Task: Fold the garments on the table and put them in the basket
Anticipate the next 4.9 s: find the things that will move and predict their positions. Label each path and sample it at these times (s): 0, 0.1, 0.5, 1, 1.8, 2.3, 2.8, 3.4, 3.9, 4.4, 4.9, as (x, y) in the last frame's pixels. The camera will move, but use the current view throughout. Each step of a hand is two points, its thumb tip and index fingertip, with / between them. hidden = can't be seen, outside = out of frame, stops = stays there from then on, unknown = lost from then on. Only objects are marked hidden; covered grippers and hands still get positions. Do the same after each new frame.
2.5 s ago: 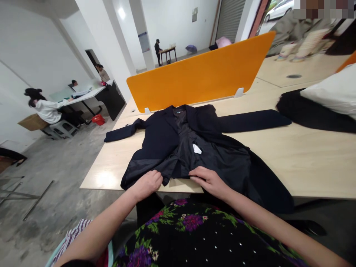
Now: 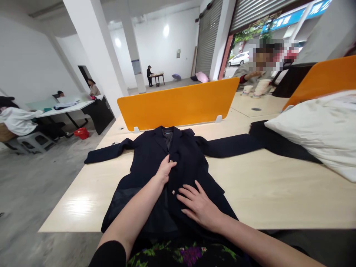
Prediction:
navy blazer with gold buttons: (171, 177) (173, 173) (170, 174) (170, 175) (173, 172) (172, 171) (172, 169) (172, 176) stops
left hand: (179, 158)/(177, 152) (176, 157)/(172, 144) (173, 166)/(171, 155) unknown
right hand: (184, 208)/(176, 197) (183, 206)/(174, 193) (199, 141)/(197, 139) (212, 138)/(208, 137) (187, 130)/(191, 128) (208, 139)/(209, 136) (210, 149)/(208, 142) (197, 173)/(193, 167) (172, 180)/(169, 171) (172, 179)/(169, 170) (173, 176)/(169, 170)

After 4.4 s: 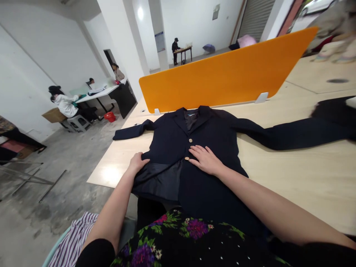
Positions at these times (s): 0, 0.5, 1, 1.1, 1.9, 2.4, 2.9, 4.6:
navy blazer with gold buttons: (188, 156) (189, 156) (187, 157) (188, 159) (189, 163) (187, 160) (192, 161) hidden
left hand: (147, 158)/(143, 154) (168, 192)/(170, 192) (174, 187)/(177, 175) (172, 186)/(175, 175) (168, 207)/(178, 202) (173, 208)/(182, 203) (182, 211)/(185, 199) (200, 153)/(201, 144)
right hand: (190, 159)/(187, 151) (191, 157)/(188, 151) (191, 209)/(191, 197) (193, 225)/(191, 207) (242, 189)/(232, 180) (199, 231)/(197, 219) (205, 183)/(199, 170) unknown

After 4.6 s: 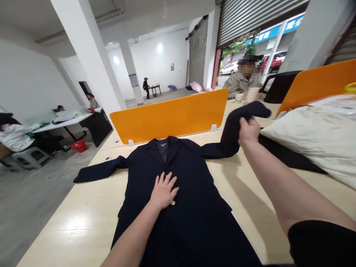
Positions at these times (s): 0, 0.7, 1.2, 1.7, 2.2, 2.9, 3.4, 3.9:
left hand: (177, 189)/(177, 177) (178, 189)/(176, 178) (151, 163)/(148, 161) (149, 154)/(146, 152) (151, 165)/(152, 159) (119, 174)/(123, 167) unknown

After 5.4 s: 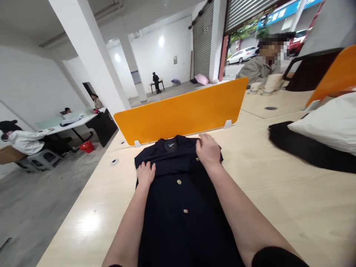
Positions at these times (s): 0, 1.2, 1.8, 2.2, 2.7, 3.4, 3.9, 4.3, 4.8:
navy blazer with gold buttons: (184, 202) (185, 201) (186, 215) (186, 215) (185, 217) (186, 216) (186, 225) outside (179, 181)
left hand: (154, 164)/(150, 161) (158, 172)/(154, 164) (149, 262)/(153, 237) outside outside outside outside outside (125, 159)/(125, 158)
right hand: (198, 143)/(196, 139) (183, 159)/(185, 153) (208, 223)/(197, 204) outside/(184, 266) outside outside outside outside (205, 147)/(208, 147)

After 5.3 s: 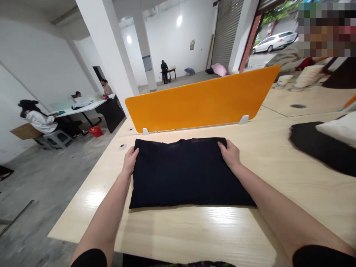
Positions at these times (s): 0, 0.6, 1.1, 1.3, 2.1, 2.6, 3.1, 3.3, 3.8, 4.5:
navy blazer with gold buttons: (186, 174) (188, 176) (193, 209) (190, 208) (194, 207) (197, 205) (153, 210) stops
left hand: (140, 147)/(141, 148) (142, 168)/(140, 173) (138, 182)/(136, 178) (160, 176)/(156, 165) (163, 176)/(159, 165) (183, 205)/(183, 188) (167, 247)/(176, 229) outside/(163, 257) outside/(148, 240) (84, 260)/(91, 249)
right hand: (218, 143)/(218, 144) (220, 153)/(225, 156) (231, 176)/(235, 176) (196, 174)/(195, 164) (257, 180)/(258, 177) (245, 202)/(246, 194) (136, 209)/(134, 189) (132, 218)/(130, 200) (128, 193)/(124, 186) (158, 184)/(164, 176)

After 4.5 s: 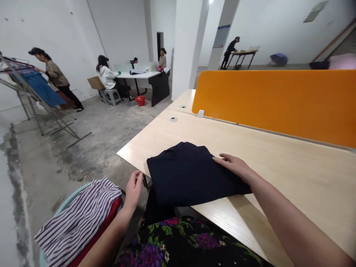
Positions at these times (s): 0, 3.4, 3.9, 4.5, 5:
right hand: (210, 159)/(214, 156) outside (264, 198)/(258, 196) (266, 192)/(260, 184) (268, 190)/(261, 181)

